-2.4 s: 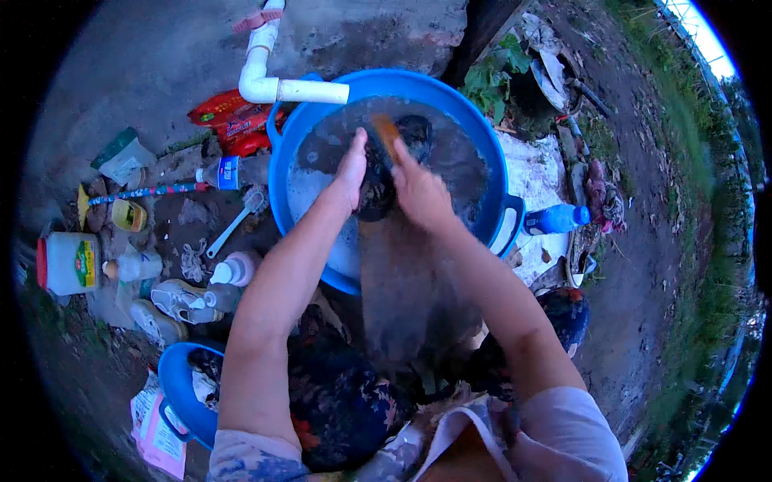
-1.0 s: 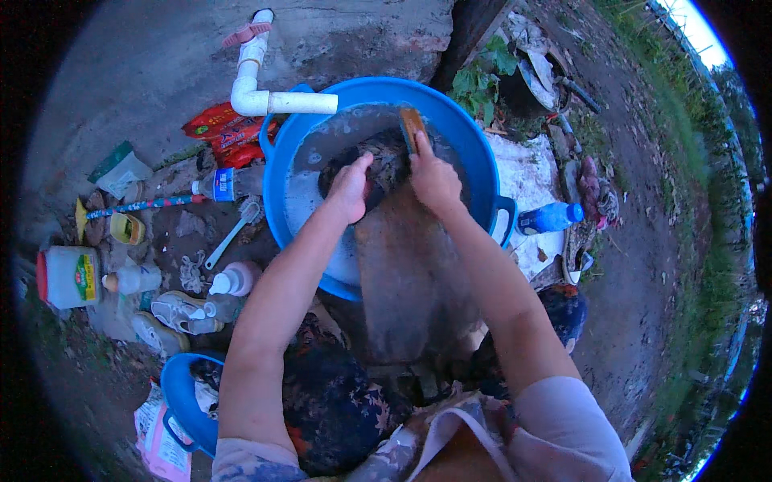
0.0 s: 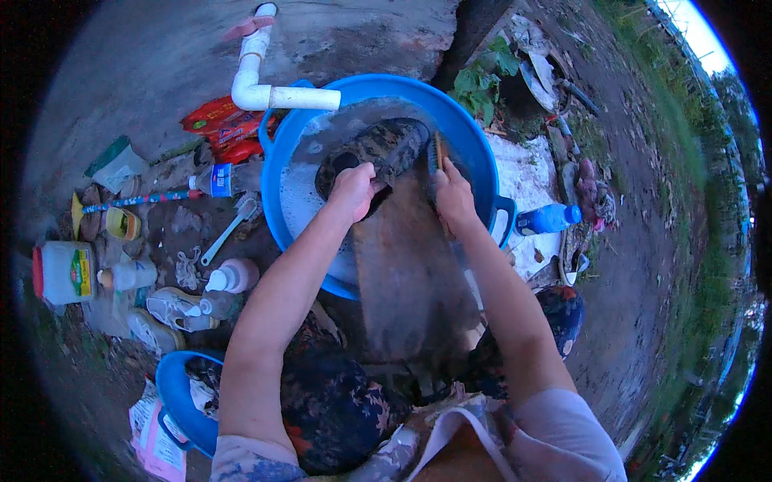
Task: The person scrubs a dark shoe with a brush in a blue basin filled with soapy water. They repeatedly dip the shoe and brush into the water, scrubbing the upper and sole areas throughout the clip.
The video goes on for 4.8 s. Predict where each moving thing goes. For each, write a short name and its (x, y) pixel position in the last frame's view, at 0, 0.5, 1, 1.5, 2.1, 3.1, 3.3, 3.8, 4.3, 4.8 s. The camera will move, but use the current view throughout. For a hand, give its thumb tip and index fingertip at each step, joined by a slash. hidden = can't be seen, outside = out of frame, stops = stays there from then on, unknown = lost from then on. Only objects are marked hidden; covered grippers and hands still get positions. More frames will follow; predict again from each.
dark camouflage shoe: (376, 153) (382, 152) (378, 153) (376, 145) (372, 147) (371, 154) (371, 163) (388, 185) (391, 196) (399, 190)
wooden scrub brush: (437, 159) (370, 158) (426, 136) (372, 171) (394, 132) (387, 127) (382, 138) (451, 160) (402, 164) (430, 134)
left hand: (378, 163)/(384, 161) (349, 141)/(369, 147) (364, 138)/(379, 146) (339, 148)/(361, 147) (338, 144)/(373, 142) (354, 132)/(367, 141) (356, 134)/(371, 137) (363, 122)/(374, 131) (375, 136)/(387, 148) (372, 128)/(380, 146)
right hand: (436, 175)/(445, 158) (384, 190)/(386, 155) (426, 170)/(432, 141) (398, 205)/(402, 169) (391, 176)/(397, 140) (405, 172)/(407, 135) (405, 166)/(403, 130) (455, 188)/(457, 171) (422, 192)/(420, 159) (435, 164)/(438, 143)

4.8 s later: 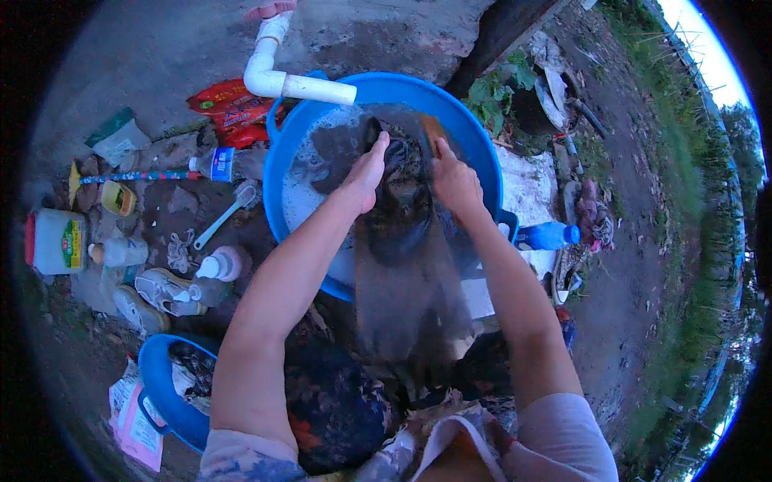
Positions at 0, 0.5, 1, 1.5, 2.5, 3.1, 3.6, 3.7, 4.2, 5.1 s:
dark camouflage shoe: (398, 193) (396, 199) (399, 197) (392, 192) (344, 158) (359, 182) (361, 182) (378, 181) (371, 181) (387, 160)
wooden scrub brush: (434, 140) (403, 147) (406, 142) (454, 173) (429, 157) (396, 154) (400, 165) (416, 138) (390, 159) (428, 179)
left hand: (377, 129)/(382, 147) (363, 122)/(387, 141) (358, 119)/(398, 140) (368, 126)/(390, 137) (399, 134)/(392, 123) (380, 143)/(384, 136) (372, 124)/(395, 137) (379, 124)/(405, 142) (361, 120)/(399, 140) (369, 141)/(389, 133)
right hand: (437, 170)/(441, 150) (424, 178)/(421, 148) (419, 180)/(416, 149) (447, 183)/(452, 169) (427, 180)/(435, 163) (400, 178)/(419, 147) (415, 193)/(423, 166) (413, 172)/(425, 148) (396, 183)/(407, 152) (422, 196)/(417, 180)

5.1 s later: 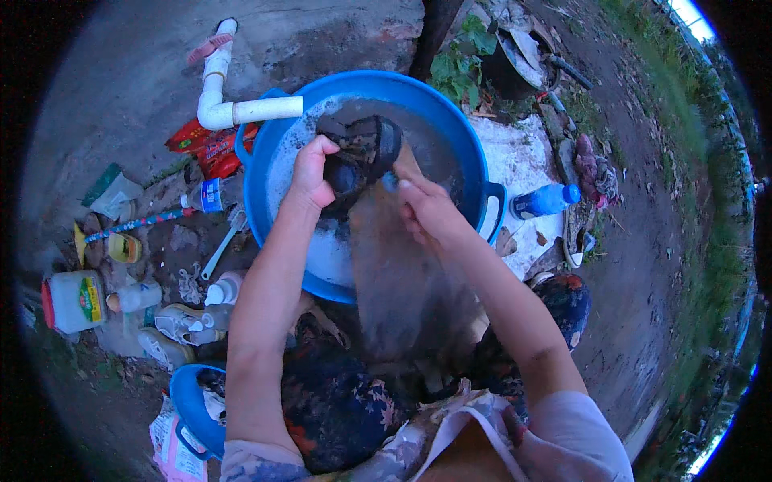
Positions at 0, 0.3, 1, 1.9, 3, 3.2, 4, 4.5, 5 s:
dark camouflage shoe: (359, 157) (364, 150) (360, 179) (382, 184) (381, 179) (373, 186) stops
wooden scrub brush: (404, 166) (441, 136) (381, 155) (401, 153) (365, 177) (408, 132) (367, 181) (413, 132) (364, 181)
left hand: (336, 143)/(355, 130) (331, 139)/(355, 122) (422, 230)/(420, 215) (382, 226)/(373, 201) (373, 239)/(370, 229) (375, 242)/(378, 235) (372, 235)/(376, 230) stops
right hand: (401, 185)/(396, 170) (451, 152)/(445, 133) (406, 169)/(395, 153) (414, 183)/(411, 156) (389, 191)/(375, 161) (424, 165)/(414, 140) (406, 190)/(390, 170) (433, 159)/(420, 140) (403, 196)/(386, 171)

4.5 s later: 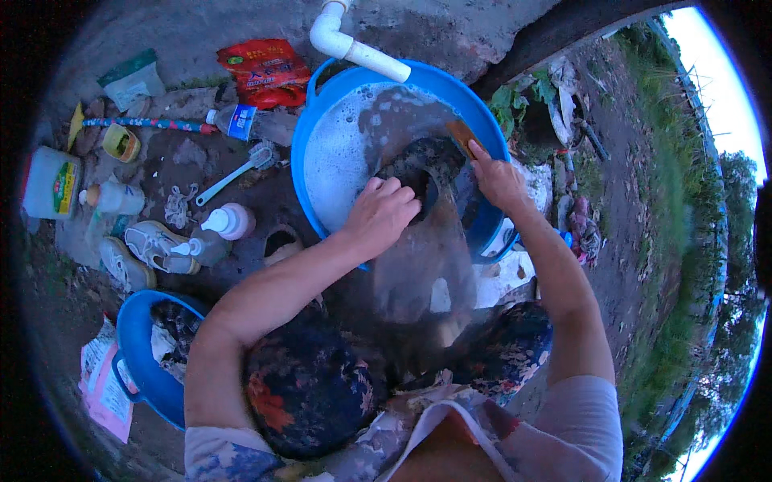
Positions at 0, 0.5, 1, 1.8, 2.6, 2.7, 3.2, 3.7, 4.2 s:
wooden scrub brush: (463, 141) (409, 165) (456, 145) (458, 122) (466, 138) (469, 138) (481, 133) (409, 173) (453, 148)
left hand: (408, 214)/(412, 213) (403, 213)/(408, 210) (404, 211)/(411, 205) (408, 211)/(414, 208) (410, 209)/(420, 206) (410, 210)/(420, 206) (409, 177)/(398, 167) (391, 178)/(384, 162) (388, 165)/(374, 161)
right hand: (472, 170)/(465, 150) (439, 191)/(432, 163) (464, 169)/(459, 147) (459, 137)/(459, 123) (481, 163)/(477, 140) (477, 167)/(472, 143) (482, 151)/(482, 134) (432, 204)/(428, 174) (457, 175)/(463, 150)

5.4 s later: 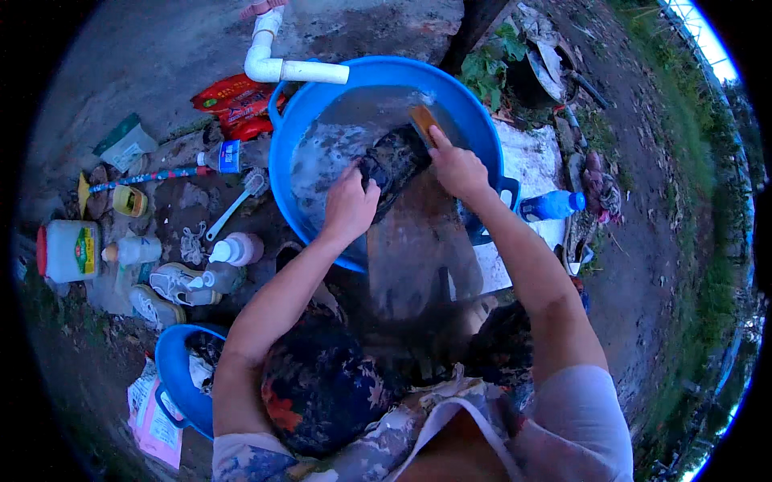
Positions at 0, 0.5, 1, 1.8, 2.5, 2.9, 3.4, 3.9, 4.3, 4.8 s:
dark camouflage shoe: (393, 164) (384, 171) (388, 168) (377, 162) (342, 145) (397, 167) (387, 171) (391, 168) (384, 162) (363, 143)
wooden scrub brush: (426, 128) (389, 162) (403, 148) (442, 114) (414, 129) (425, 131) (388, 169) (418, 146) (408, 126) (438, 133)
left hand: (369, 182)/(360, 170) (365, 180)/(358, 173) (363, 182)/(355, 175) (338, 166)/(332, 163) (331, 164)/(323, 166) (380, 188)/(367, 182) (359, 177)/(350, 173) (364, 181)/(360, 173) (365, 180)/(355, 166) (384, 186)/(388, 176)
right hand: (432, 159)/(433, 133) (413, 191)/(410, 155) (420, 190)/(413, 158) (438, 147)/(442, 121) (421, 150)/(427, 130) (430, 164)/(430, 138) (414, 199)/(413, 164) (428, 187)/(423, 154) (424, 152)/(423, 127) (427, 148)/(439, 137)

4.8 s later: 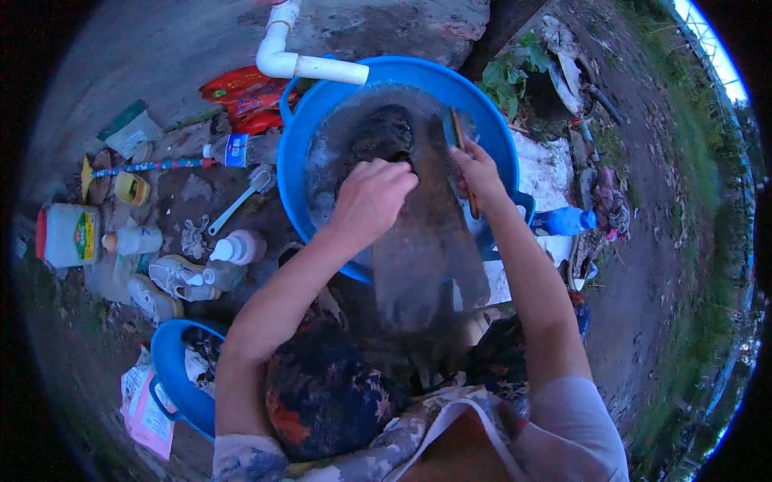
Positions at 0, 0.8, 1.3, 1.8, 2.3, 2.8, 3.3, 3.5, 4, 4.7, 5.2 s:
dark camouflage shoe: (381, 145) (405, 160) (413, 162) (412, 154) (378, 124) (378, 128) (386, 135) (381, 137) (379, 139) (380, 146) (385, 133)
wooden scrub brush: (458, 139) (442, 145) (425, 128) (402, 117) (438, 148) (388, 140) (419, 113) (390, 141) (417, 120) (411, 138) (433, 117)
left hand: (400, 192)/(406, 182) (391, 196)/(393, 191) (379, 168)/(379, 160) (390, 134)/(400, 127) (386, 118)/(391, 122) (357, 113)/(382, 117) (361, 116)/(385, 119) (357, 113)/(387, 118) (361, 116)/(392, 123) (375, 116)/(376, 121) (401, 140)/(399, 139)
right hand: (446, 154)/(458, 143) (422, 181)/(450, 149) (411, 184)/(442, 137) (403, 180)/(423, 120) (442, 156)/(447, 153) (401, 160)/(418, 128) (412, 152)/(427, 121) (403, 163)/(418, 131) (416, 160)/(427, 125) (435, 165)/(442, 138) (432, 146)/(443, 119)

